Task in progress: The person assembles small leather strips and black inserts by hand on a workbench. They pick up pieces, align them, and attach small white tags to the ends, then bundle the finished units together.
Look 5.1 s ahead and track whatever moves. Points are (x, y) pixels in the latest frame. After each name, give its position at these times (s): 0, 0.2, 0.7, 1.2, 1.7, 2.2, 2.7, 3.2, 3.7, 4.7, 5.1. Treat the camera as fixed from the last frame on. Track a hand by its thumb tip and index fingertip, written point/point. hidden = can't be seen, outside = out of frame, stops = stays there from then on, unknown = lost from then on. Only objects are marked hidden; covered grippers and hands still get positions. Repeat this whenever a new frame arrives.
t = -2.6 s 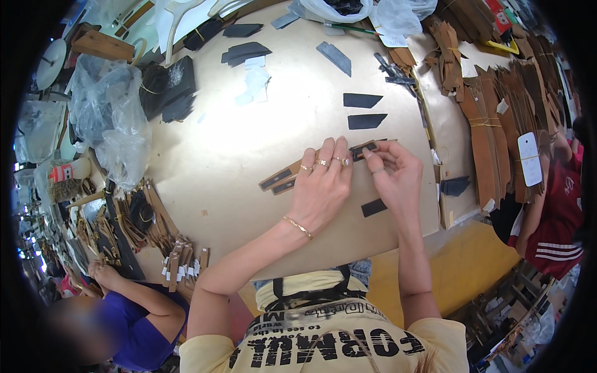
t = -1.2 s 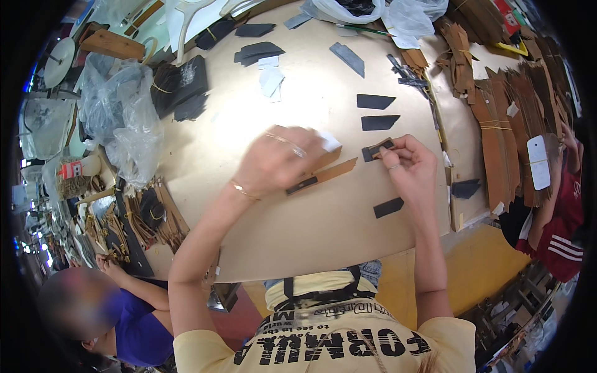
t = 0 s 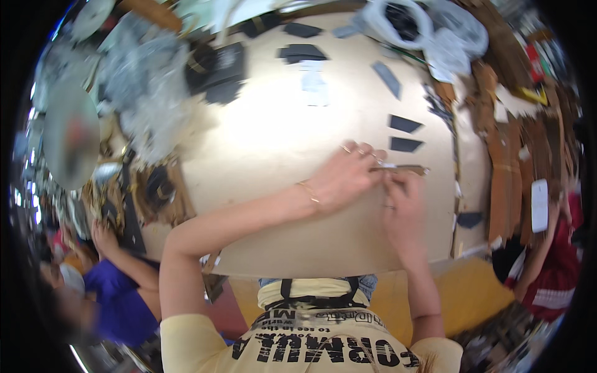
brown leather strip: (399, 169) (416, 163) (306, 212) (221, 245) (215, 255) stops
brown leather strip: (339, 183) (339, 183) (339, 183) (339, 183) (340, 188) (355, 202) (339, 197) (360, 254) (372, 254) (381, 193) (385, 209)
black angled insert: (405, 145) (405, 145) (405, 145) (405, 145) (405, 145) (405, 145) (405, 145) (402, 169) (396, 192) stops
small white tag: (388, 166) (357, 184) (279, 228) (221, 257) (218, 261) stops
left hand: (370, 178)/(381, 169) (389, 183)/(389, 167) (393, 201)/(404, 193) (215, 256)/(208, 248) (285, 228)/(283, 218) (324, 207)/(327, 200) (315, 204)/(314, 200) (329, 259)/(337, 247) (353, 259)/(362, 249) (362, 211)/(363, 199) (353, 224)/(362, 209)
right hand: (390, 194)/(388, 174) (415, 171)/(419, 154) (417, 193)/(422, 187) (333, 209)/(331, 198) (334, 210)/(338, 189) (420, 203)/(428, 186) (412, 186)/(420, 167) (379, 204)/(387, 179) (424, 202)/(423, 185) (397, 181)/(403, 152) (410, 203)/(421, 176)

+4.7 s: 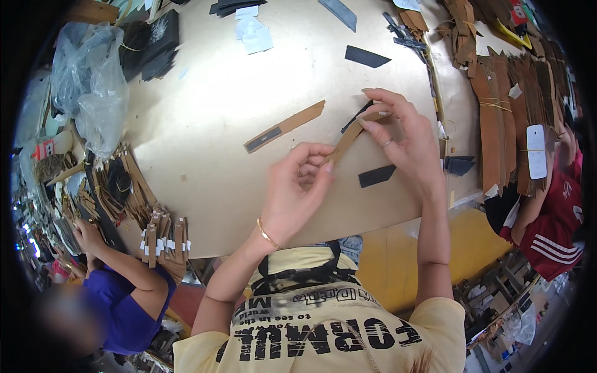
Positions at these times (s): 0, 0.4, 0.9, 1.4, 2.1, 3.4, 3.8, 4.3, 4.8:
brown leather strip: (347, 140) (352, 159) (359, 187) (312, 184) (268, 198) (267, 193) (256, 200) stops
black angled insert: (367, 57) (367, 57) (367, 57) (355, 87) (361, 117) stops
black angled insert: (354, 117) (354, 117) (354, 117) (354, 117) (354, 117) (354, 117) (354, 117) (362, 136) (362, 138)
black angled insert: (377, 175) (377, 175) (377, 175) (377, 175) (377, 175) (377, 175) (377, 175) (371, 161) (371, 168)
left hand: (329, 165)/(328, 150) (319, 182)/(326, 162) (342, 198)/(343, 185) (298, 196)/(298, 189) (257, 206)/(260, 197) (249, 192)/(248, 185) (320, 218)/(329, 190) (343, 193)/(365, 162) (331, 313)/(396, 335)
right hand: (367, 125)/(368, 90) (386, 150)/(395, 116) (391, 167)/(395, 139) (360, 95)/(363, 78) (358, 104)/(364, 87) outside (402, 98)/(409, 96) (374, 199)/(372, 194) (388, 176)/(394, 165)

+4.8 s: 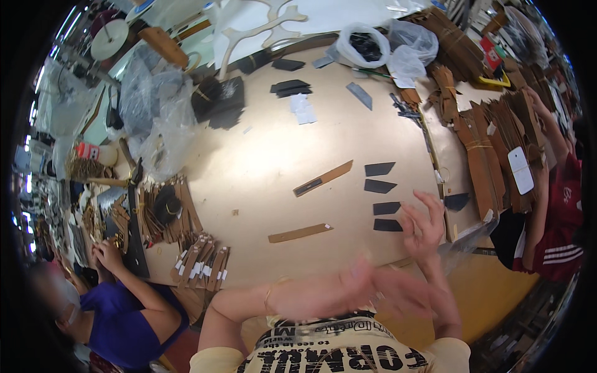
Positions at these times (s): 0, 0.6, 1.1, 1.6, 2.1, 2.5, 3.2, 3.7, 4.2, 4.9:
black angled insert: hidden hidden hidden (303, 88) (304, 84) (291, 89) (319, 67) (382, 253) (384, 244) (387, 241)
left hand: (371, 266)/(421, 292) outside outside (145, 225)/(190, 369) (311, 272)/(393, 371) (201, 245)/(278, 359) (322, 367)/outside (463, 352)/outside (354, 332)/(375, 318) (341, 331)/(359, 318)
right hand: (400, 215)/(403, 204) (304, 90)/(305, 80) (300, 88)/(301, 80) (302, 91)/(306, 81) (301, 88)/(300, 81) (298, 95)/(294, 91) (325, 77)/(328, 67) (380, 255)/(382, 248) (393, 241)/(399, 231) (311, 240)/(314, 226)

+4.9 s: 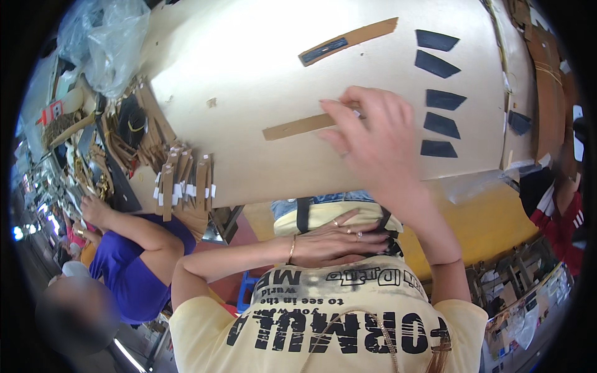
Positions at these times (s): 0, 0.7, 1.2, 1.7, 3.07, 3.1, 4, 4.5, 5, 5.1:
brown leather strip: (312, 123) (310, 126) (307, 155) (315, 145) (400, 193) (403, 192) (428, 151) stops
left hand: (362, 257)/(384, 241) (345, 250)/(368, 238) (467, 319)/(483, 294) (452, 328)/(463, 315) (410, 206)/(421, 181) (408, 202)/(418, 177) (405, 154)/(403, 145) (406, 151)/(404, 143) (402, 157)/(414, 147) (399, 161)/(413, 148)
right hand: (329, 135)/(333, 114) (320, 147)/(323, 124) (325, 163)/(318, 154) (318, 151)/(318, 142) (392, 196)/(396, 178) (395, 196)/(401, 179) (436, 155)/(462, 128) (434, 153)/(461, 129) (434, 153)/(462, 132) (438, 156)/(467, 133)

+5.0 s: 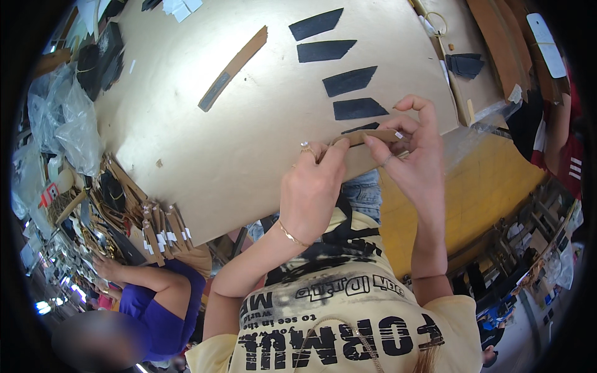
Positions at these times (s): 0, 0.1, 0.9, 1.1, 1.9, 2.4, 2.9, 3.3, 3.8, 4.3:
brown leather strip: (356, 138) (359, 137) (358, 137) (359, 137) (361, 132) (332, 136) (364, 133) (364, 132) (353, 132) (369, 130)
left hand: (336, 156)/(344, 141) (336, 160)/(345, 142) (336, 159)/(343, 141) (336, 160)/(343, 141) (361, 171)/(376, 141) (361, 170)/(370, 144) (363, 168)/(371, 140) (365, 168)/(373, 140) (325, 152)/(315, 132) (352, 166)/(350, 144)
right hand: (370, 139)/(395, 104) (376, 140)/(402, 103) (389, 132)/(413, 102) (387, 140)/(391, 121) (393, 131)/(400, 127) (375, 151)/(382, 145) (394, 130)/(412, 120) (391, 141)/(381, 129) (410, 149)/(413, 127) (359, 147)/(363, 133)

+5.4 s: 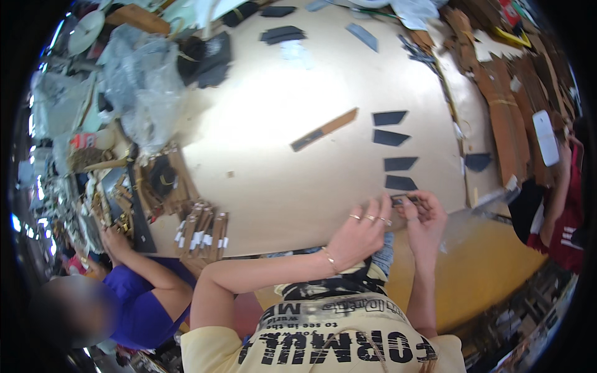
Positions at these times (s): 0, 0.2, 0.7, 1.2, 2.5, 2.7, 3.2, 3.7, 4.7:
brown leather strip: (399, 200) (405, 200) (404, 200) (404, 200) (406, 200) (402, 201) (392, 208) (220, 236) (229, 239)
brown leather strip: (325, 130) (325, 130) (325, 130) (325, 130) (325, 130) (325, 130) (325, 130) (325, 130) (373, 188)
black angled insert: (400, 183) (400, 183) (400, 183) (400, 183) (403, 178) (400, 179) (400, 179) (400, 179) (383, 206)
black angled insert: (397, 201) (402, 201) (397, 201) (395, 201) (410, 203) (406, 199) hidden hidden hidden
small white tag: hidden hidden (288, 55) (343, 125) (388, 188) (392, 194) (300, 223) (224, 242) (232, 244)
left hand: (374, 226)/(377, 206) (379, 223)/(377, 208) (296, 67)/(297, 55) (317, 116)/(325, 107) (382, 203)/(389, 192) (370, 217)/(378, 202) (393, 207)/(393, 196) (211, 239)/(201, 231) (349, 191)/(355, 186)
right hand: (407, 200)/(410, 193) (410, 197)/(413, 193) (408, 197)/(410, 193) (408, 199)/(408, 193) (390, 229)/(391, 207) (400, 222)/(402, 208) (412, 212)/(420, 203) (318, 229)/(317, 218) (390, 226)/(396, 212)

